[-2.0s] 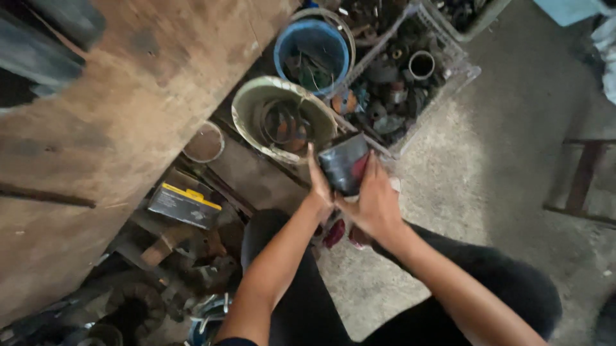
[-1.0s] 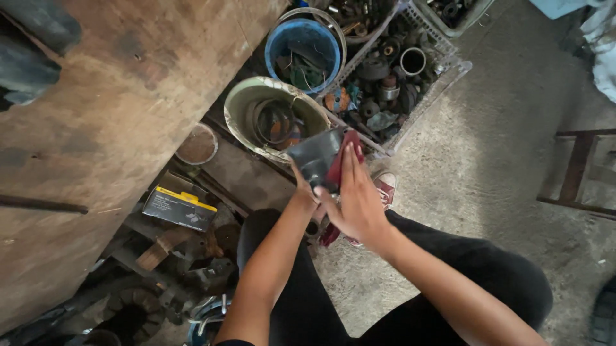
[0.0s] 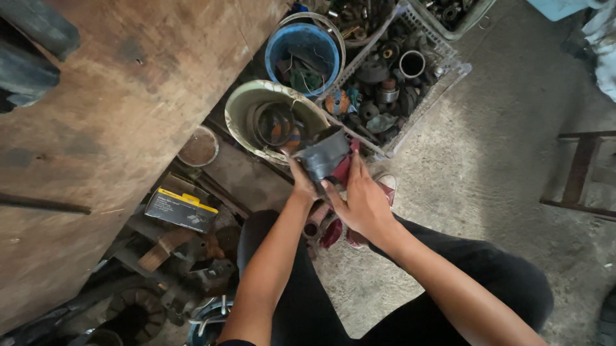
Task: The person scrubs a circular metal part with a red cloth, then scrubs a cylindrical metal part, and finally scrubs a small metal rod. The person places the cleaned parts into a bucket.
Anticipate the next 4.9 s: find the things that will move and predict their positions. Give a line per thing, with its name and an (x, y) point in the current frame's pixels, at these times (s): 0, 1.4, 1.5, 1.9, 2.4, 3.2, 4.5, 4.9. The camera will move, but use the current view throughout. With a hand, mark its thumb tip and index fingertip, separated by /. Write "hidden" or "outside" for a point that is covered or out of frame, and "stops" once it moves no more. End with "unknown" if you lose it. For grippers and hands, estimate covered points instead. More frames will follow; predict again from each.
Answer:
black cup-shaped metal housing: (323, 158) (328, 157) (329, 155) (344, 161) (339, 161) (339, 162) (349, 164) (341, 161)
left hand: (282, 151)/(316, 144) (322, 184)/(319, 137) (332, 169)/(318, 136) (349, 181)/(339, 147) (356, 179)/(338, 143) (354, 183)/(336, 146) (362, 187)/(352, 156) (357, 181)/(345, 149)
right hand: (325, 185)/(361, 151) (328, 200)/(322, 165) (324, 199)/(325, 164) (342, 194)/(346, 187) (348, 161)/(341, 147) (340, 178)/(345, 158) (352, 169)/(351, 155) (357, 165)/(360, 155)

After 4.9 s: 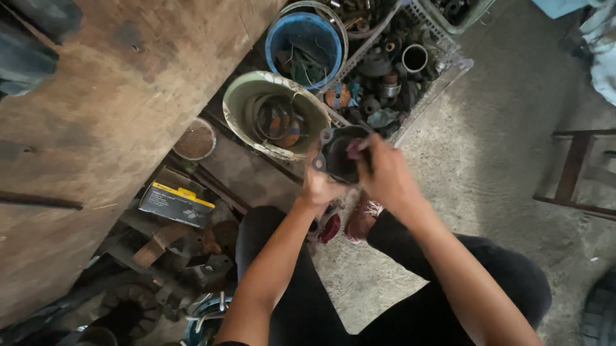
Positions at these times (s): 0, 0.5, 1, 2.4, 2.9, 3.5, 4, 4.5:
black cup-shaped metal housing: (344, 153) (344, 151) (350, 154) (329, 145) (346, 150) (340, 144) (367, 147) (368, 151)
red scrubbing cloth: (355, 150) (358, 157) (402, 134) (336, 156) (326, 154) (327, 163) (350, 136) (345, 144)
left hand: (359, 174)/(348, 140) (363, 179)/(342, 137) (366, 174)/(349, 138) (353, 171)/(319, 134) (335, 162)/(322, 138) (339, 168)/(334, 151) (354, 159)/(346, 137) (366, 166)/(356, 141)
right hand: (361, 156)/(364, 146) (361, 160)/(369, 148) (407, 131)/(413, 136) (355, 156)/(354, 147) (327, 187)/(328, 168) (335, 190)/(337, 174) (350, 152)/(355, 146) (346, 155)/(346, 155)

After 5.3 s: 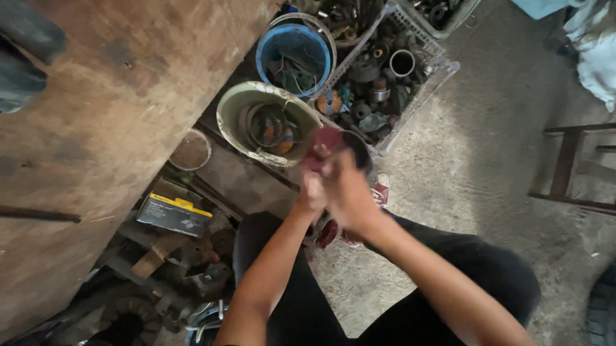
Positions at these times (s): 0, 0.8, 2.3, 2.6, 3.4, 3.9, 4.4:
black cup-shaped metal housing: (346, 154) (356, 179) (346, 170) (346, 176) (347, 180) (339, 173) (334, 164)
red scrubbing cloth: (323, 147) (350, 161) (354, 161) (351, 162) (352, 168) (355, 177) (365, 134)
left hand: (341, 180)/(332, 151) (364, 206)/(341, 154) (358, 196)/(326, 145) (356, 204)/(339, 156) (355, 209)/(335, 152) (345, 196)/(323, 153) (349, 190)/(321, 147)
right hand: (326, 181)/(332, 166) (358, 158)/(358, 147) (363, 154)/(362, 151) (360, 158)/(363, 154) (363, 165)/(365, 157) (359, 188)/(359, 178) (382, 152)/(371, 131)

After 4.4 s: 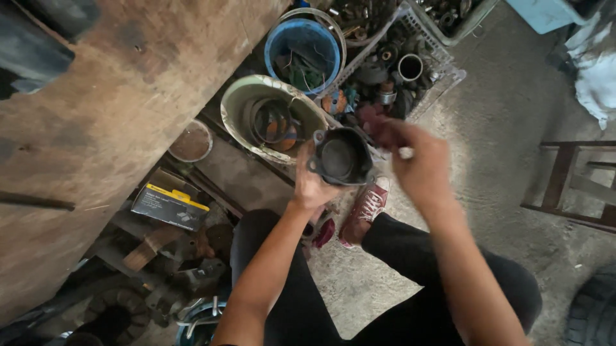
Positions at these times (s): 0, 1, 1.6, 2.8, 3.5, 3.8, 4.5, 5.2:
black cup-shaped metal housing: (342, 157) (337, 165) (337, 163) (278, 140) (278, 146) (278, 150) (263, 141) (250, 138)
red scrubbing cloth: (376, 127) (367, 140) (332, 176) (314, 153) (302, 158) (303, 167) (282, 142) (322, 123)
left hand: (356, 183)/(330, 138) (357, 180)/(332, 142) (334, 179)/(319, 139) (252, 140)/(279, 128) (257, 150)/(284, 139) (250, 152)/(276, 137) (243, 148)/(270, 135) (257, 134)/(224, 133)
right hand: (393, 146)/(383, 125) (382, 152)/(375, 141) (336, 210)/(329, 181) (318, 154)/(313, 140) (299, 191)/(290, 177) (305, 198)/(298, 189) (282, 177)/(275, 169) (316, 105)/(309, 109)

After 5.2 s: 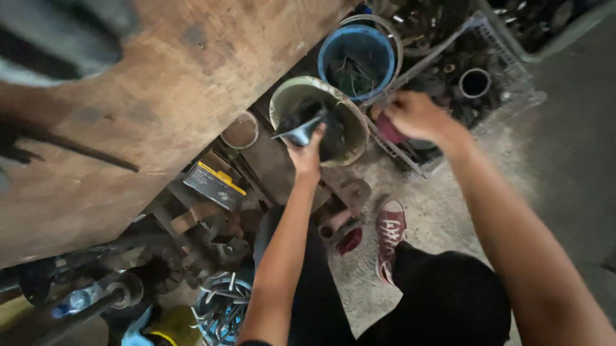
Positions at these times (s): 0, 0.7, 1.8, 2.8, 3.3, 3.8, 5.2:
black cup-shaped metal housing: (313, 130) (331, 128) (334, 139) stops
red scrubbing cloth: (389, 127) (364, 150) (405, 114) (413, 122) (438, 129) hidden (263, 207)
orange and blue grinding disc: (391, 114) (391, 114) (391, 114) hidden hidden (379, 156) (260, 211)
left hand: (321, 128)/(290, 122) (350, 116)/(312, 114) (330, 156)/(331, 158) (308, 169)/(310, 167) (284, 184)/(286, 185) (307, 176)/(317, 180) (236, 224)/(250, 211)
right hand: (386, 107)/(378, 110) (360, 151)/(363, 146) (393, 112)/(396, 110) (406, 122)/(408, 114) (432, 130)/(430, 125) (389, 174)/(392, 173) (270, 210)/(254, 204)

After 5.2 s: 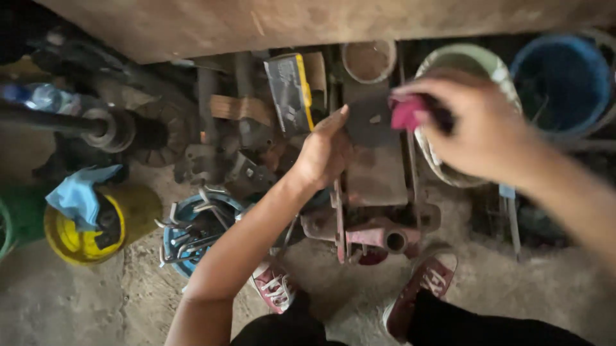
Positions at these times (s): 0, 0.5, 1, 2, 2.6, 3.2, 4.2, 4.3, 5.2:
red scrubbing cloth: (409, 111) (347, 111) (343, 115) (320, 147) (344, 135) (420, 143) hidden hidden (538, 225)
orange and blue grinding disc: (372, 119) (335, 106) (334, 106) (326, 158) (341, 154) (384, 148) (569, 201) (561, 196) (566, 161)
left hand: (347, 109)/(371, 107) (311, 108)/(328, 98) (308, 108)/(326, 100) (318, 119)/(335, 132) (332, 125)/(357, 122) (355, 128)/(385, 132) (598, 163)/(598, 162) (606, 174)/(603, 170) (564, 191)/(556, 178)
right hand: (418, 120)/(399, 100) (353, 143)/(336, 135) (356, 137)/(347, 124) (331, 153)/(321, 140) (347, 142)/(345, 126) (391, 139)/(390, 139) (571, 213)/(563, 215) (552, 210)/(547, 213) (524, 221)/(537, 211)

